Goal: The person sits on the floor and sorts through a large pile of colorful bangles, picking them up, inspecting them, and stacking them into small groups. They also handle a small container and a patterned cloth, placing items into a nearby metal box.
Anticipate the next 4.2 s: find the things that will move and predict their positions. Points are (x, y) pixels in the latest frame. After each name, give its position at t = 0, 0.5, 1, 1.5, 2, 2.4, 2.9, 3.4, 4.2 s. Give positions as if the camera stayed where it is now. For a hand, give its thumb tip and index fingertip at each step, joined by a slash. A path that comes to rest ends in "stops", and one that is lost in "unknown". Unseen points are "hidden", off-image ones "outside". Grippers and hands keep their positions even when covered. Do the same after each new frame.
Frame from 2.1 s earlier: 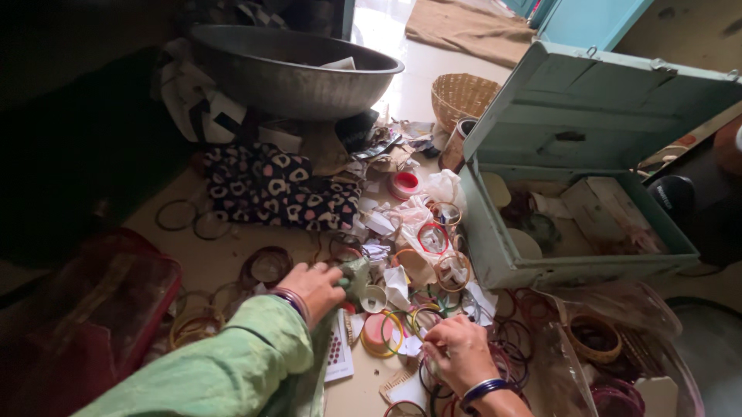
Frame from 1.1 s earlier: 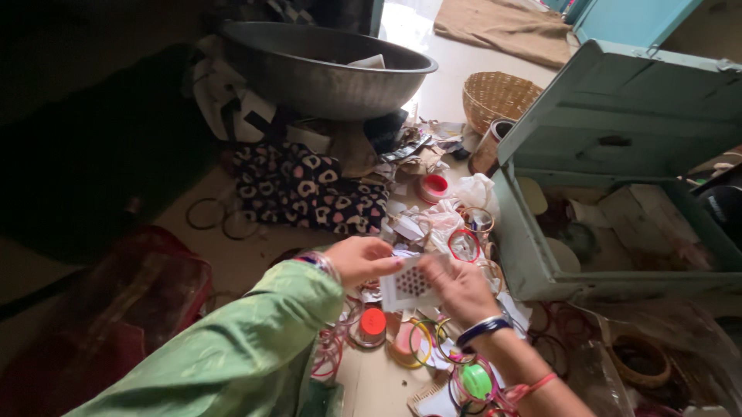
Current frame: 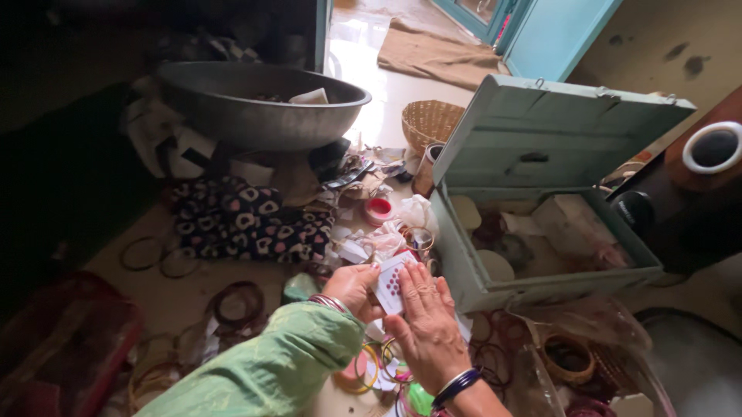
white card of red bindis: (395, 283) (414, 269) (492, 282) (568, 390) (561, 393) stops
small green round container: (420, 398) (420, 398) (420, 398) (420, 398) (420, 398) (420, 398) (400, 402) (412, 385) (448, 321)
left hand: (376, 265)/(391, 271) (391, 254)/(407, 256) (466, 283)/(475, 290) (512, 333)/(511, 324) (427, 323)/(424, 328) (368, 312)/(369, 320) outside/(377, 413) (390, 389)/(398, 375) (432, 324)/(439, 314)
right hand: (382, 327)/(396, 276) (439, 293)/(442, 267) (510, 305)/(513, 286) (600, 392)/(609, 377) (491, 406)/(490, 383) (469, 386)/(466, 369) outside/(393, 388) (419, 408)/(413, 372) (449, 337)/(443, 305)

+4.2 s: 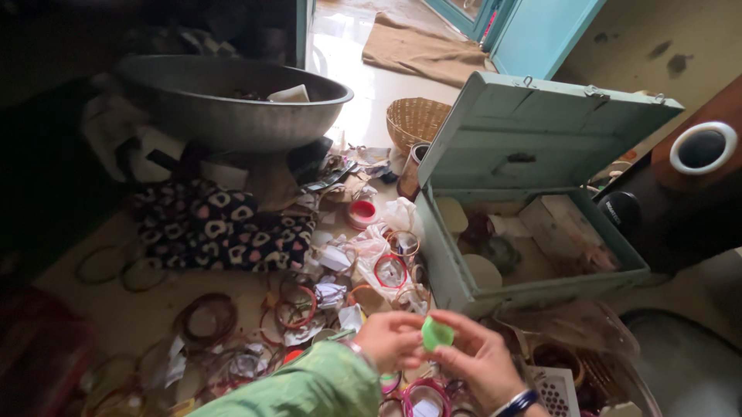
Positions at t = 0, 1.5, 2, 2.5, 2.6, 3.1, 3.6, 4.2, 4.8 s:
thin white plastic bag: (385, 243) (385, 243) (385, 243) (384, 250) (383, 256) (369, 293) (375, 301) (372, 302) (384, 300)
bright red bangle: (391, 271) (391, 271) (391, 271) (373, 281) (369, 286) (339, 344) (338, 344) (332, 340) (341, 304)
thin gold bangle: (405, 243) (405, 243) (405, 243) (405, 243) (396, 264) (372, 319) hidden hidden hidden
thick blue bangle: hidden hidden hidden hidden hidden hidden (329, 282) (334, 297) (334, 297)
left hand: (421, 336)/(429, 326) (362, 308)/(362, 260) (363, 316)/(365, 278) (360, 311)/(374, 273) (363, 310)/(372, 279) (321, 339)/(343, 321) (333, 340)/(325, 294) (336, 314)/(328, 296) (319, 284)/(320, 277)
right hand: (438, 352)/(433, 318) (408, 287)/(406, 262) (408, 317)/(390, 293) (400, 307)/(397, 288) (396, 312)/(395, 300) (396, 338)/(388, 338) (389, 339)/(393, 295) (404, 325)/(396, 306) (380, 325)/(384, 316)

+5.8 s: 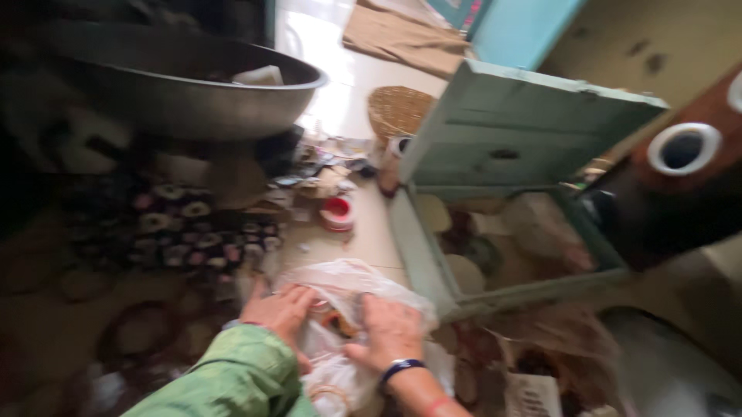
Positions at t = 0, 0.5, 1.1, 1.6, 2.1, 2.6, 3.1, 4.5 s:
thin white plastic bag: (350, 319) (342, 321) (333, 316) (333, 314) (333, 319) (329, 322) stops
bright red bangle: (301, 308) (299, 305) (287, 324) hidden hidden hidden hidden hidden
left hand: (300, 374)/(313, 295) (276, 370)/(281, 336) (283, 343)/(264, 341) (259, 362)/(256, 314) (241, 354)/(243, 320) (256, 326)/(247, 322) (233, 343)/(247, 313) (243, 378)/(258, 331)
right hand: (347, 351)/(362, 299) (337, 348)/(339, 327) (297, 396)/(292, 390) (321, 373)/(304, 356) (341, 356)/(317, 331) (302, 347)/(292, 330) (284, 376)/(274, 329) (265, 376)/(273, 323)

